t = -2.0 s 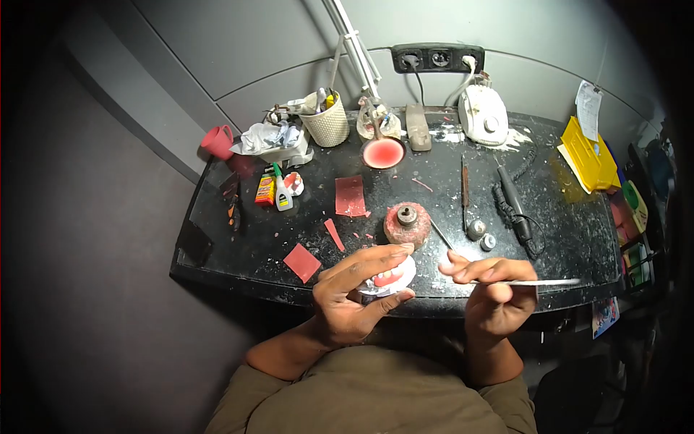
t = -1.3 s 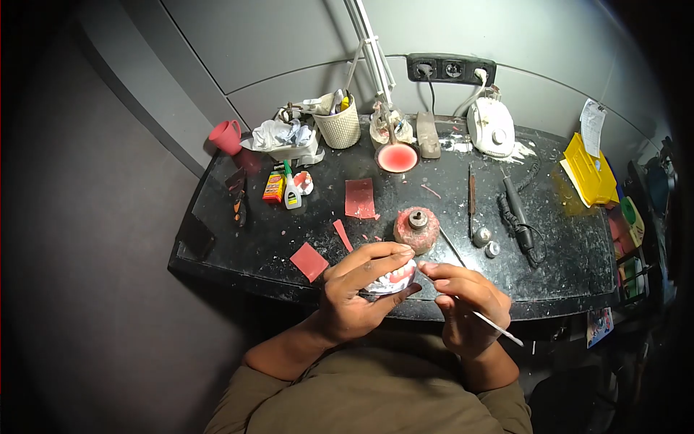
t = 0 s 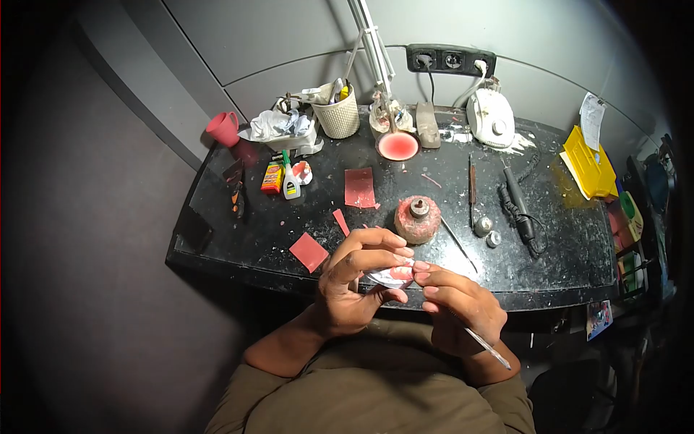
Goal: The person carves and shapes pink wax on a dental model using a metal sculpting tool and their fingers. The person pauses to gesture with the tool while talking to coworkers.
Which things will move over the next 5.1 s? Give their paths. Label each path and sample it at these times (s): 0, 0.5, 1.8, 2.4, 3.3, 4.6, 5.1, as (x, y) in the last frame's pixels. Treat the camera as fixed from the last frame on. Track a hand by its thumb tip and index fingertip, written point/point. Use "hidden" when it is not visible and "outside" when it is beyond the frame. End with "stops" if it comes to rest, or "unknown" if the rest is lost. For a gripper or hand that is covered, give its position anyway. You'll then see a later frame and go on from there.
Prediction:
white dental model with pink wax: (391, 275) (391, 260) (371, 293) (372, 292) (370, 286) (378, 280) (380, 278)
flat metal wax knife: (467, 330) (469, 324) (445, 319) (447, 319) (442, 325) (433, 348) (435, 347)
left hand: (407, 297)/(398, 259) (395, 287)/(375, 226) (371, 259)/(396, 280) (361, 252)/(395, 277) (346, 242)/(397, 269) (340, 241)/(400, 256) (342, 239)/(403, 256)
right hand: (415, 298)/(427, 287) (414, 300)/(429, 285) (394, 311)/(402, 298) (397, 309)/(402, 296) (397, 305)/(405, 295) stops

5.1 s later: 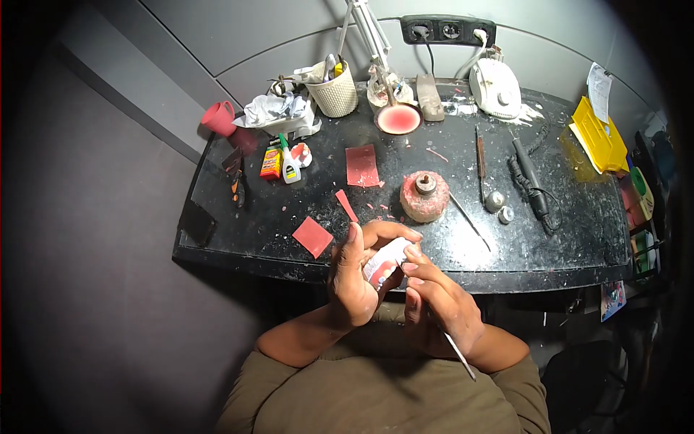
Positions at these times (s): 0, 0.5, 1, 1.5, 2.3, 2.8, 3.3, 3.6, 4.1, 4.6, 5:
white dental model with pink wax: (386, 263) (388, 262) (389, 261) (390, 252) (388, 248) (385, 248) (383, 248) (380, 243) (387, 255) (386, 254) (386, 248)
flat metal wax knife: (447, 336) (454, 328) (451, 326) (483, 289) (455, 303) (462, 287) (450, 299) (456, 293) (458, 269) (450, 288) (457, 290)
left hand: (342, 223)/(410, 237) (346, 230)/(411, 232) (348, 234)/(405, 230) (351, 214)/(411, 231) (350, 231)/(400, 216) (344, 226)/(400, 223) (335, 215)/(399, 219) (334, 202)/(401, 221) (365, 208)/(396, 254) (382, 228)/(389, 187) (367, 219)/(400, 232)
right hand: (403, 287)/(416, 275) (408, 285)/(420, 270) (405, 285)/(420, 271) (452, 259)/(458, 243) (407, 270)/(414, 258) (409, 271)/(413, 261) (397, 281)/(404, 270) (396, 286)/(402, 273) (425, 265)/(431, 249) (405, 273)/(408, 262) (408, 273)/(411, 265)

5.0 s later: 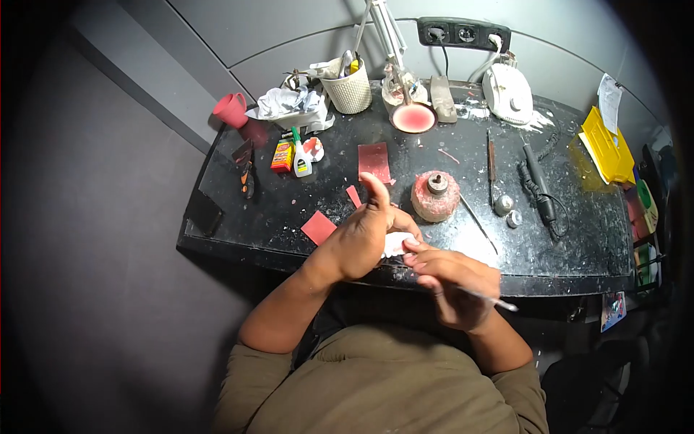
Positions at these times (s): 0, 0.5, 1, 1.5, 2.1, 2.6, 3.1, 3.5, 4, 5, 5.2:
white dental model with pink wax: (397, 244) (402, 222) (418, 247) (418, 249) (414, 252) (409, 251) (407, 253) (406, 254) (406, 260) stops
flat metal wax knife: (466, 290) (524, 254) (477, 319) (472, 322) (475, 316) (479, 307) (479, 307) (480, 303) stops
left hand: (382, 213)/(411, 230) (399, 221)/(403, 190) (425, 258)/(409, 239) (426, 254)/(411, 239) (424, 262)/(411, 240) (419, 268)/(407, 238) (417, 268)/(405, 240) (414, 269)/(407, 240) (414, 276)/(402, 242) (407, 275)/(401, 242) (406, 275)/(401, 241)
right hand: (418, 271)/(422, 262) (489, 255)/(492, 245) (438, 277)/(449, 261) (437, 276)/(446, 261) (437, 276)/(448, 259) (438, 273)/(449, 259) (436, 274)/(447, 261) (439, 272)/(448, 261) (447, 272)/(450, 266) (439, 277)/(445, 267) (439, 277)/(445, 267)

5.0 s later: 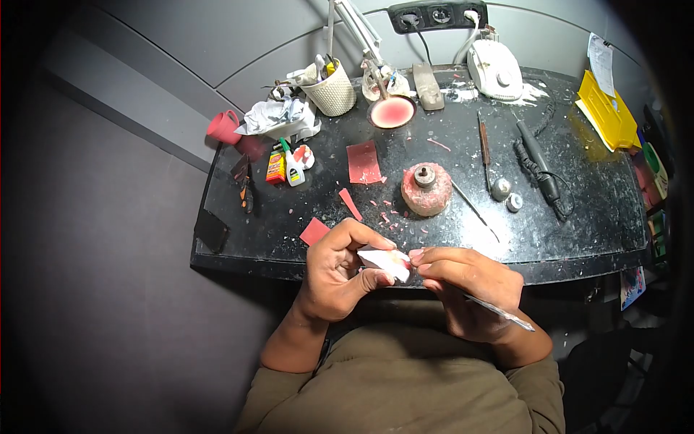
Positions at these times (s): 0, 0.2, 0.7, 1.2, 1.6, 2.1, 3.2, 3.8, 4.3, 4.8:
white dental model with pink wax: (387, 264) (386, 264) (371, 258) (382, 262) (381, 264) (379, 251) (362, 257) (339, 250) (338, 248) (335, 238)
flat metal wax knife: (472, 298) (471, 298) (479, 286) (463, 295) (467, 282) (495, 250) (524, 193) (508, 220) (500, 213) (498, 210)
left hand: (391, 277)/(384, 244) (389, 277)/(383, 242) (360, 225)/(395, 235) (380, 228)/(405, 241) (382, 228)/(405, 242) (369, 217)/(399, 239) (345, 227)/(388, 234) (317, 226)/(360, 216) (316, 218)/(348, 213) (313, 206)/(346, 207)
right hand: (425, 276)/(427, 267) (425, 276)/(427, 267) (427, 276)/(428, 263) (412, 281)/(412, 269) (416, 278)/(414, 267) (462, 251)/(459, 242) (493, 205)/(492, 190) (470, 230)/(468, 225) (462, 224)/(460, 221) (459, 222)/(458, 213)

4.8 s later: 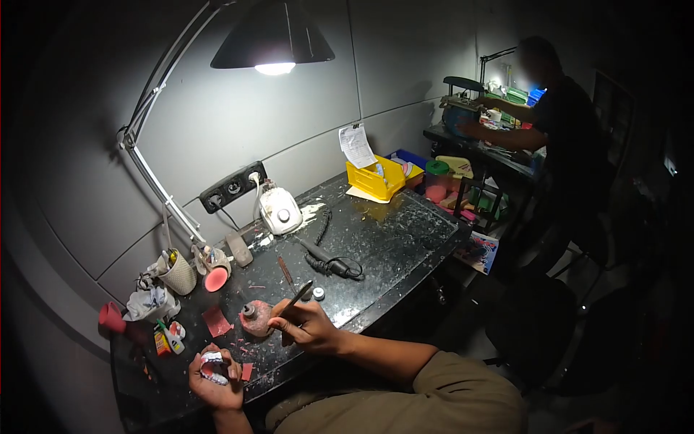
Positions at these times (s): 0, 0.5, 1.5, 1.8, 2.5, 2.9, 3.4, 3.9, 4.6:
flat metal wax knife: (292, 303) (289, 299) (284, 307) (283, 307) (283, 309) stops

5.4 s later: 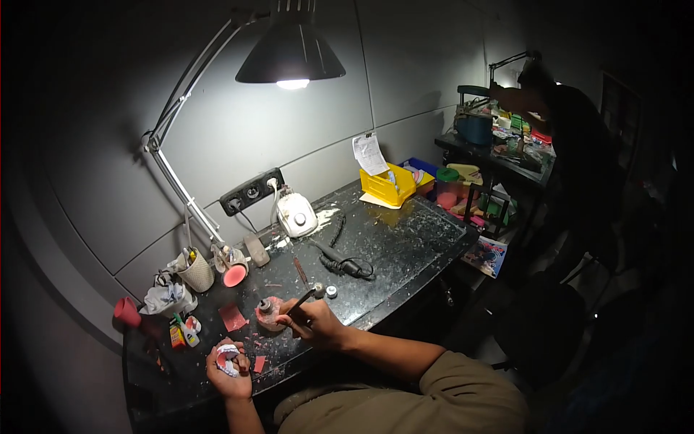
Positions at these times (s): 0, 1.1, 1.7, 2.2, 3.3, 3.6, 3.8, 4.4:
white dental model with pink wax: (228, 359) (229, 359) (236, 361) (235, 360) (239, 357) (245, 355) (250, 355) (252, 356)
flat metal wax knife: (296, 306) (299, 305) (247, 334) (269, 333) (251, 335) stops
thin metal sculpting tool: hidden hidden (296, 313) (296, 313) (293, 269) (282, 331) (281, 346) (284, 347)
left hand: (209, 348)/(226, 339) (213, 348)/(229, 337) (218, 358)/(245, 348) (219, 357)/(241, 346) (226, 363)/(250, 342) (239, 365)/(253, 341) (252, 369)/(250, 340) (256, 371)/(253, 341)
right hand: (280, 322)/(281, 314) (280, 320)/(282, 315) (281, 341)/(288, 342) (297, 350)/(313, 345) (310, 285)/(307, 283) (271, 347)/(265, 339) (267, 356)/(260, 347) (268, 358)/(260, 350)

